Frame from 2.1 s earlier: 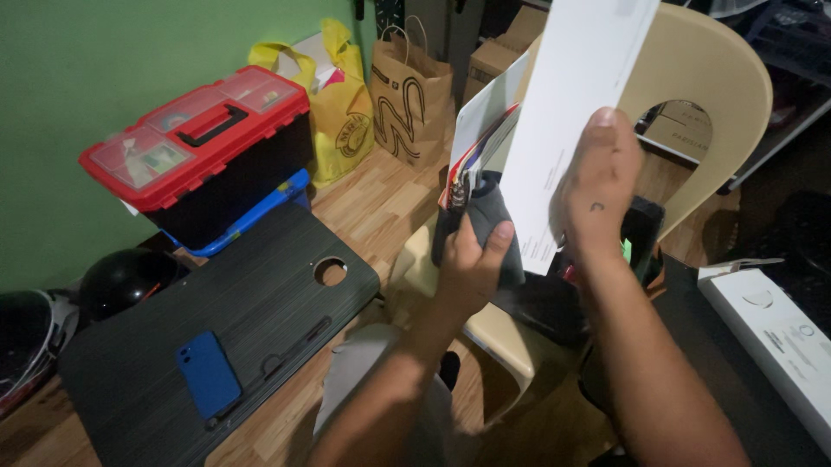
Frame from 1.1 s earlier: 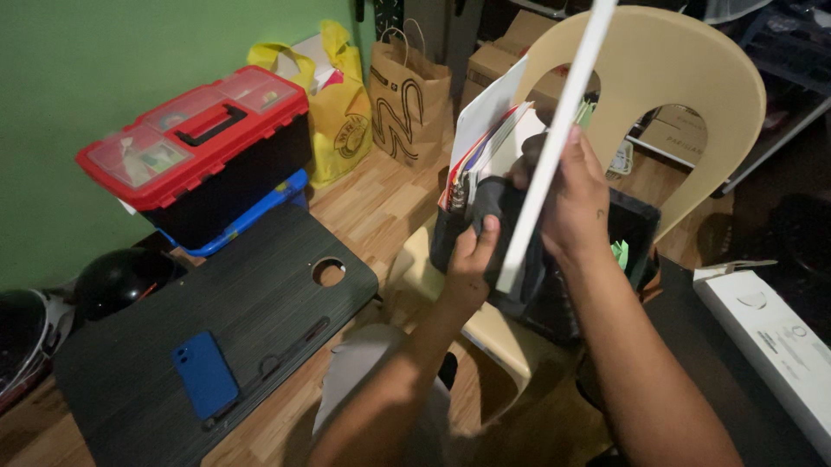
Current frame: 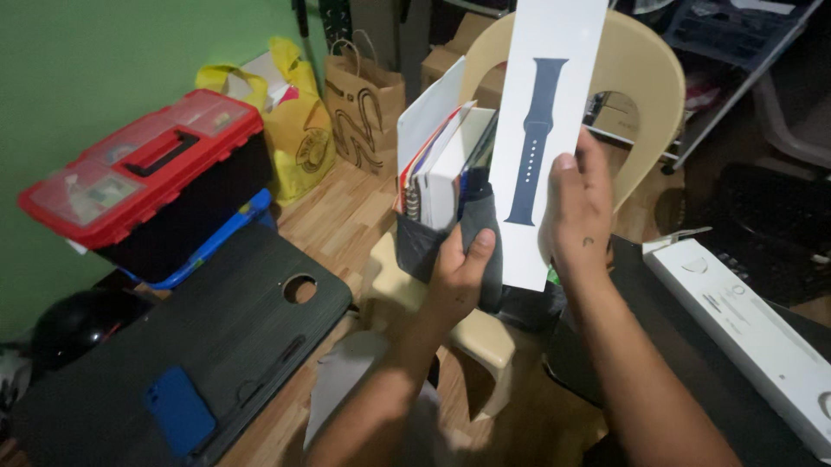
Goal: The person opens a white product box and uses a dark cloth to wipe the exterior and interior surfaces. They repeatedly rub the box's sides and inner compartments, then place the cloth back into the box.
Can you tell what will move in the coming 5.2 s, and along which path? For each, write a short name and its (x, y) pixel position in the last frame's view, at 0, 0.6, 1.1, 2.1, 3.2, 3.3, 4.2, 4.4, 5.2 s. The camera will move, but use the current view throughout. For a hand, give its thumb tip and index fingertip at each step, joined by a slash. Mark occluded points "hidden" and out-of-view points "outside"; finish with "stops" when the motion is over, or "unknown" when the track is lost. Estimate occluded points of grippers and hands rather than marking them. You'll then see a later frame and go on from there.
flat white watch band box: (545, 136) (656, 172) (757, 210) outside (814, 272) (816, 286) (797, 288) (745, 280) (731, 246)
dark gray cloth: (482, 236) (570, 263) (647, 290) (714, 336) (709, 346) (708, 347) (618, 284) (722, 313) (752, 317)
left hand: (486, 232)/(498, 223) (580, 257)/(586, 248) (660, 289)/(660, 277) (733, 335)/(729, 326) (729, 342)/(725, 332) (730, 349)/(727, 340) (630, 301)/(623, 280) (722, 355)/(726, 300) (789, 391)/(803, 331)
right hand: (565, 159)/(562, 129) (657, 234)/(696, 185) (757, 277)/(796, 231) outside outside/(802, 300) outside/(782, 295) outside/(761, 282) (780, 324)/(719, 303) (764, 333)/(720, 307)

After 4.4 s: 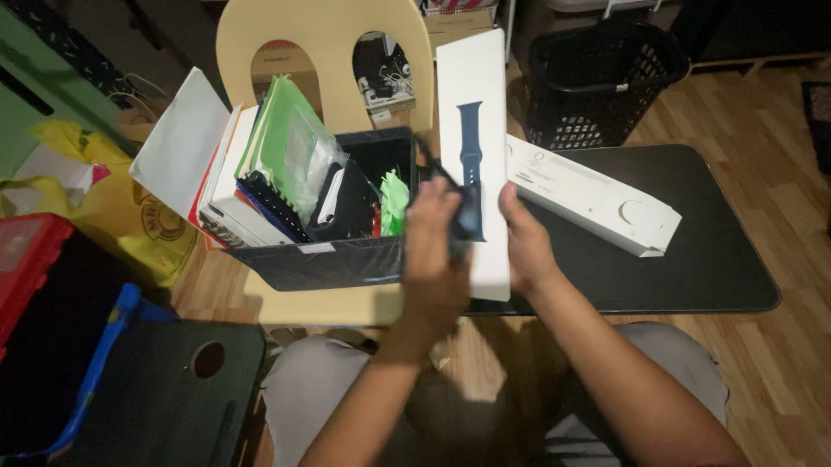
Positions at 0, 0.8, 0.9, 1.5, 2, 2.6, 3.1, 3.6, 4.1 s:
flat white watch band box: (475, 162) (468, 134) (466, 128) (476, 196) (460, 188) (457, 191) (458, 188) (467, 187) (461, 190)
dark gray cloth: (451, 208) (474, 197) (470, 187) (457, 77) (457, 53) (431, 32) (413, 38) (442, 46) (410, 32)
left hand: (467, 242)/(447, 195) (520, 244)/(512, 187) (514, 233)/(508, 175) (504, 117)/(496, 60) (475, 64)/(459, 37) (442, 29)/(429, 57) (408, 16)/(423, 55) (459, 63)/(441, 51) (400, 12)/(413, 56)
right hand: (514, 185)/(470, 192) (523, 193)/(490, 188) (515, 196)/(484, 189) (518, 184)/(458, 196) (509, 188)/(451, 202) (505, 196)/(452, 208) (510, 196)/(453, 208) (513, 190)/(457, 203) (507, 199)/(452, 209)

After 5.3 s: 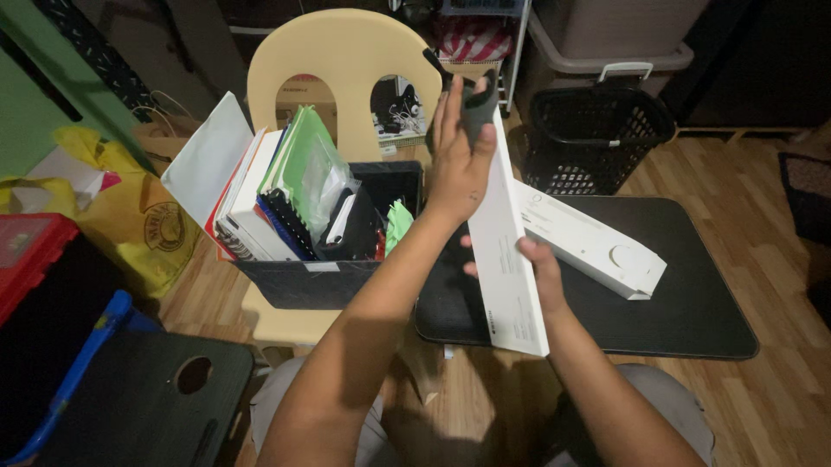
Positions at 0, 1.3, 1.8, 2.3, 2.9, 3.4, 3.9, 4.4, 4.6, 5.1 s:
flat white watch band box: (503, 231) (525, 209) (512, 187) (504, 272) (486, 243) (480, 242) (498, 244) (518, 209) (521, 176) (540, 183)
dark gray cloth: (474, 110) (537, 282) (528, 249) (493, 159) (480, 113) (458, 98) (473, 118) (517, 186) (518, 205) (541, 269)
left hand: (488, 131)/(479, 86) (577, 346)/(585, 296) (572, 304)/(575, 252) (545, 201)/(542, 154) (488, 127)/(473, 101) (463, 102)/(445, 112) (493, 144)/(484, 101) (554, 238)/(558, 191) (556, 259)/(558, 211) (574, 330)/(579, 285)
right hand: (524, 238)/(479, 221) (564, 206)/(512, 194) (544, 229)/(512, 226) (528, 223)/(492, 215) (514, 227)/(465, 231) (505, 232)/(464, 222) (523, 220)/(475, 224) (551, 217)/(523, 207) (559, 219)/(534, 210) (583, 195)/(524, 207)

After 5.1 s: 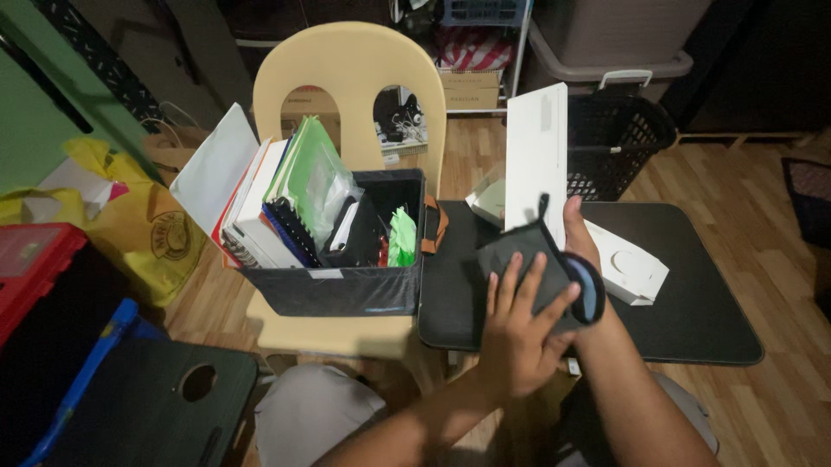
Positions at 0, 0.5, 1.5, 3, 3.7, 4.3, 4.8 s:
flat white watch band box: (536, 188) (532, 181) (534, 221) (549, 246) (588, 196) (534, 253) (497, 278)
dark gray cloth: (539, 272) (532, 262) (492, 143) (546, 196) (577, 274) (412, 213) (388, 207)
left hand: (572, 333)/(576, 289) (560, 320)/(565, 274) (502, 162)/(454, 125) (567, 243)/(570, 194) (584, 322)/(593, 293) (372, 214)/(408, 196) (345, 210)/(376, 188)
right hand: (578, 199)/(521, 212) (564, 221)/(517, 232) (518, 229)/(537, 183) (568, 225)/(543, 206) (612, 203)/(563, 187) (510, 245)/(517, 210) (479, 290)/(493, 253)

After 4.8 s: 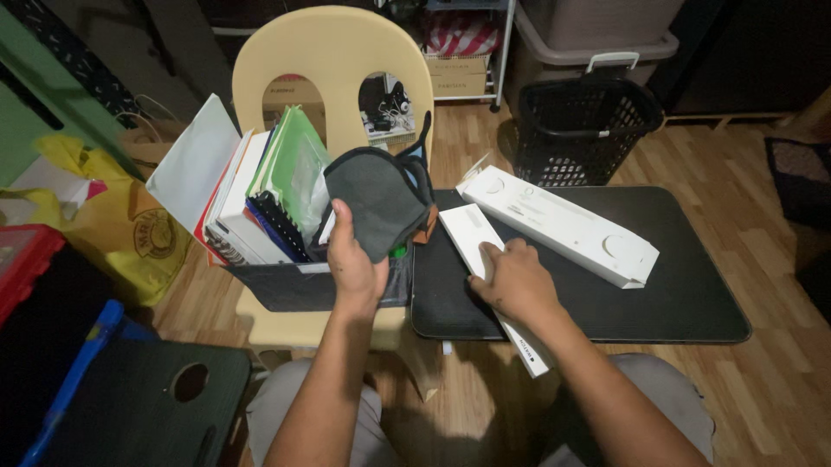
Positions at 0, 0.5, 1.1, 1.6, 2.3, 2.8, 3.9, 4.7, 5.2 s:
flat white watch band box: (488, 272) (490, 268) (504, 263) stops
dark gray cloth: (377, 201) (374, 206) (377, 205) (379, 211) (519, 304) (518, 315) (514, 316) (425, 313) (439, 330)
white fold-out outer packaging: (556, 224) (556, 224) (554, 218) (549, 220) (546, 224) (563, 231) (588, 229) stops
white molded insert tray: hidden hidden hidden hidden (541, 217) (548, 217) (512, 209) (457, 253) (486, 287)
long white box base: hidden hidden hidden hidden hidden hidden (506, 223) (445, 266) (469, 292)
left hand: (333, 205)/(364, 182) (333, 206)/(362, 184) (336, 209)/(363, 188) (340, 214)/(369, 196) (519, 300)/(546, 260) (521, 304)/(537, 281) (528, 294)/(529, 272) (418, 237)/(468, 222) (456, 261)/(501, 264)
right hand: (471, 282)/(484, 245) (476, 269)/(495, 238) (576, 234)/(609, 206) (563, 230)/(562, 239) (549, 268)/(560, 215) (557, 263)/(579, 227) (544, 254)/(553, 245) (485, 262)/(491, 231) (489, 261)/(477, 199)

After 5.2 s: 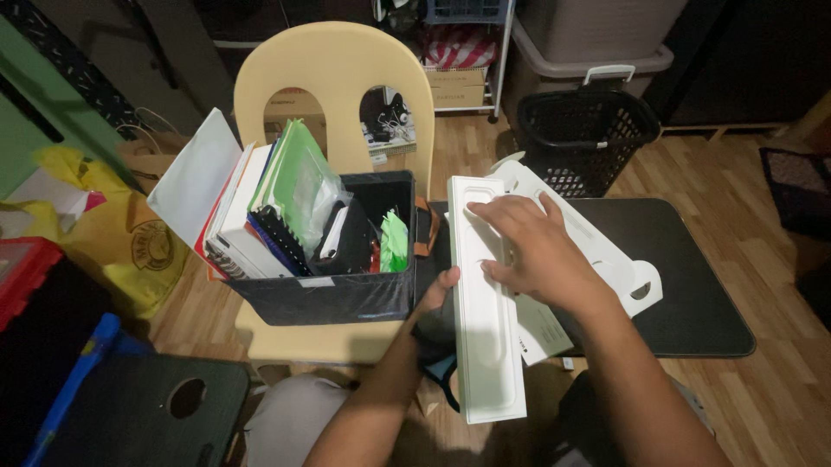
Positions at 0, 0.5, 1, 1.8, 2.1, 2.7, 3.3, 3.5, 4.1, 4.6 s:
dark gray cloth: (438, 340) (433, 335) (437, 330) (427, 318) (427, 318) (426, 314) (457, 317) (454, 324) (442, 316) (418, 250)
white molded insert tray: (484, 296) (483, 287) (502, 271) (552, 240) (573, 236) (590, 249) (581, 250) (579, 252) (564, 268) (523, 294)
long white box base: (467, 301) (462, 289) (457, 270) (470, 278) (471, 281) (469, 277) (488, 275) stops
left hand: (453, 270)/(498, 272) (449, 261)/(495, 262) (448, 255)/(493, 253) (436, 242)/(483, 242) (434, 241)/(478, 238) (436, 237)/(469, 244) (445, 251)/(459, 259) (460, 259)/(465, 262) (457, 286)/(432, 282) (406, 229)/(398, 220)
right hand: (487, 270)/(474, 209) (486, 263)/(484, 208) (508, 251)/(518, 194) (554, 209)/(574, 167) (567, 204)/(590, 163) (607, 203)/(538, 185) (599, 202)/(533, 194) (591, 195)/(530, 190) (589, 195)/(522, 193) (514, 219)/(486, 217)

